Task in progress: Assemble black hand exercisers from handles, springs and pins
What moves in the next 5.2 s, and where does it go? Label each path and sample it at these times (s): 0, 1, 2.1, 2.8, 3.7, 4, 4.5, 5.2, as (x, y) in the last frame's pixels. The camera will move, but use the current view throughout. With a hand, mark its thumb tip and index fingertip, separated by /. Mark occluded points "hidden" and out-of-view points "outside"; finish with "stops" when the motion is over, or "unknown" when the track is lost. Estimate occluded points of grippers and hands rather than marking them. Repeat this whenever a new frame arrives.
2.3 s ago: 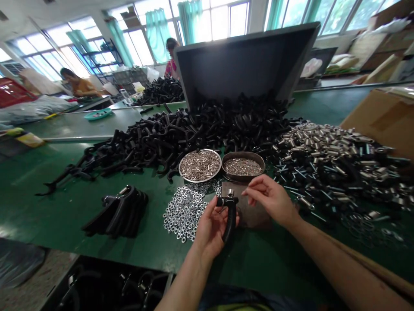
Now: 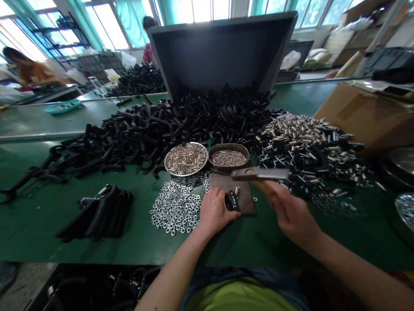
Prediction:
black exerciser handle with spring and adjuster: (232, 202) (240, 199) (253, 225) (246, 228) (243, 235) (242, 243) (240, 227) (234, 217)
black hooked exerciser handle: hidden hidden (204, 228) (221, 217) (224, 222) (222, 223) (226, 204) (216, 214)
wooden-handled hammer: (278, 190) (301, 204) stops
left hand: (239, 215)/(230, 196) (231, 190)/(226, 176) (198, 179)/(202, 189) (251, 238)/(225, 202) (242, 237)/(226, 195) (241, 235)/(222, 201) (240, 214)/(230, 189) (189, 163)/(189, 164)
right hand: (267, 198)/(255, 186) (243, 192)/(241, 186) (258, 199)/(249, 198) (249, 217)/(246, 225) (233, 215)/(230, 223) (229, 215)/(233, 220) (231, 201)/(238, 205) (200, 157)/(198, 159)

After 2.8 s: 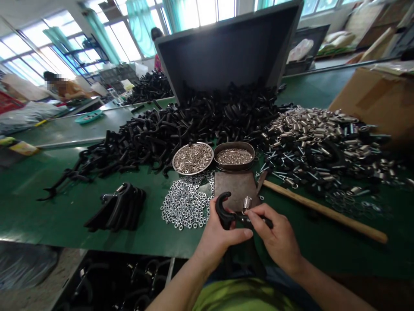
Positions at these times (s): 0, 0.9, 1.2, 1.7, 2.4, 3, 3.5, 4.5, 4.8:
black exerciser handle with spring and adjuster: (248, 225) (246, 232) (246, 239) (245, 224) (239, 214) stops
black hooked exerciser handle: (224, 213) (228, 219) (225, 219) (230, 201) (221, 211) (221, 211) (223, 212) (226, 200) (225, 199)
wooden-handled hammer: (309, 204) (309, 204) (309, 204) (309, 204) (309, 204) (309, 204) (309, 204) (284, 203) (316, 224)
left hand: (251, 233)/(228, 199) (244, 233)/(228, 192) (244, 232)/(225, 198) (244, 211)/(234, 187) (195, 162)/(195, 163) (200, 165)/(199, 166) (224, 201)/(224, 203) (225, 211)/(233, 200) (223, 213)/(232, 200)
right hand: (250, 213)/(248, 221) (235, 211)/(233, 220) (231, 212)/(237, 217) (235, 198)/(242, 202) (205, 156)/(203, 158) (229, 177)/(227, 181) (229, 186)/(226, 186) (268, 198)/(258, 186) (295, 212)/(286, 197)

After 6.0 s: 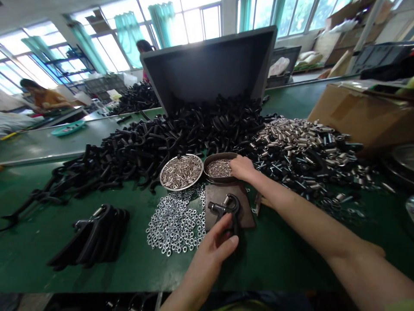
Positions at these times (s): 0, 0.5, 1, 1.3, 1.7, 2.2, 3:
black exerciser handle with spring and adjuster: (220, 216) (217, 220) (217, 220) (217, 220) (221, 216) (223, 214) (218, 226)
wooden-handled hammer: (268, 203) (268, 203) (268, 203) (268, 203) (283, 210) (300, 219) (267, 207)
left hand: (235, 234)/(230, 214) (221, 174)/(221, 171) (222, 169)/(221, 170) (219, 190)/(217, 192) (230, 211)/(228, 210) (230, 210)/(226, 209) (230, 210)/(226, 206)
right hand: (228, 170)/(230, 169) (231, 166)/(228, 166) (231, 195)/(231, 195) (230, 195)/(230, 196) (230, 196)/(229, 196) (283, 215)/(286, 211) (261, 204)/(252, 189)

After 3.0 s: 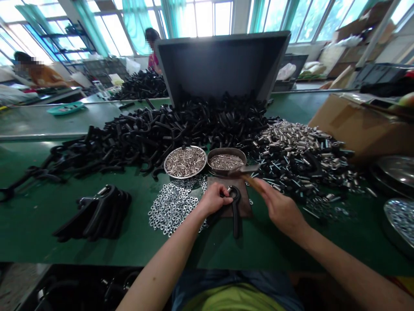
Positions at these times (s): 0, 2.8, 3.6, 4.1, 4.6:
black exerciser handle with spring and adjuster: (219, 213) (143, 219) (192, 221) (80, 207) (66, 215)
black hooked exerciser handle: (236, 212) (166, 215) (198, 240) (87, 215) (78, 217)
wooden-handled hammer: (268, 195) (289, 206) (274, 215) (275, 207) (275, 202)
left hand: (231, 200)/(227, 196) (151, 213)/(145, 213) (185, 224)/(185, 220) (79, 215)/(76, 213) (64, 200)/(79, 212)
right hand: (262, 195)/(253, 181) (283, 207)/(284, 208) (262, 212)/(252, 201) unknown

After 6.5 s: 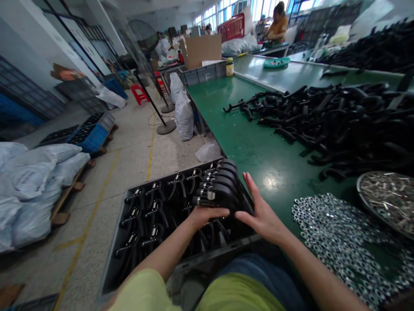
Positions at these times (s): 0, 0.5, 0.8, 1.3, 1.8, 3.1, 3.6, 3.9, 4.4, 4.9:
stack of black hand exercisers: (218, 186) (185, 218) (184, 212) (184, 210) (182, 209) hidden hidden hidden hidden hidden
black exerciser handle: hidden hidden hidden hidden hidden hidden hidden outside outside (377, 241)
left hand: (226, 210)/(225, 196) (190, 209)/(191, 211) (190, 203)/(193, 206) (185, 201)/(189, 206) (185, 198)/(191, 206) (230, 178)/(222, 171) outside outside outside (367, 232)/(363, 235)
right hand: (237, 211)/(250, 174) (241, 218)/(246, 187) (242, 218)/(246, 189) (241, 219)/(243, 191) (241, 220)/(242, 194) (271, 271)/(262, 249) outside unknown

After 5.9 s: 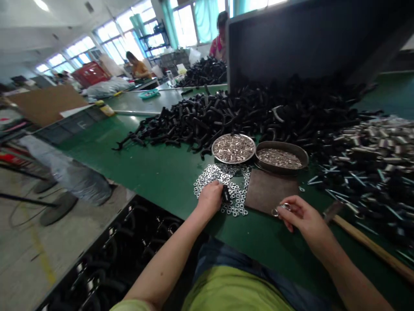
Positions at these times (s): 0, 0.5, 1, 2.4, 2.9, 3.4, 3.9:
black exerciser handle: (225, 194) (244, 201) (249, 211) (272, 214) (274, 211) (274, 213) (260, 205)
silver coil spring: (281, 209) (277, 206) (273, 203) (284, 199) (284, 190) (290, 197) (263, 191)
adjustment screw with black knob: hidden hidden hidden hidden hidden (309, 188) (300, 185)
left hand: (218, 193)/(225, 194) (262, 207)/(262, 199) (268, 209)/(268, 207) (292, 212)/(282, 215) (274, 184)/(286, 207) (288, 199)/(284, 213) (258, 184)/(261, 191)

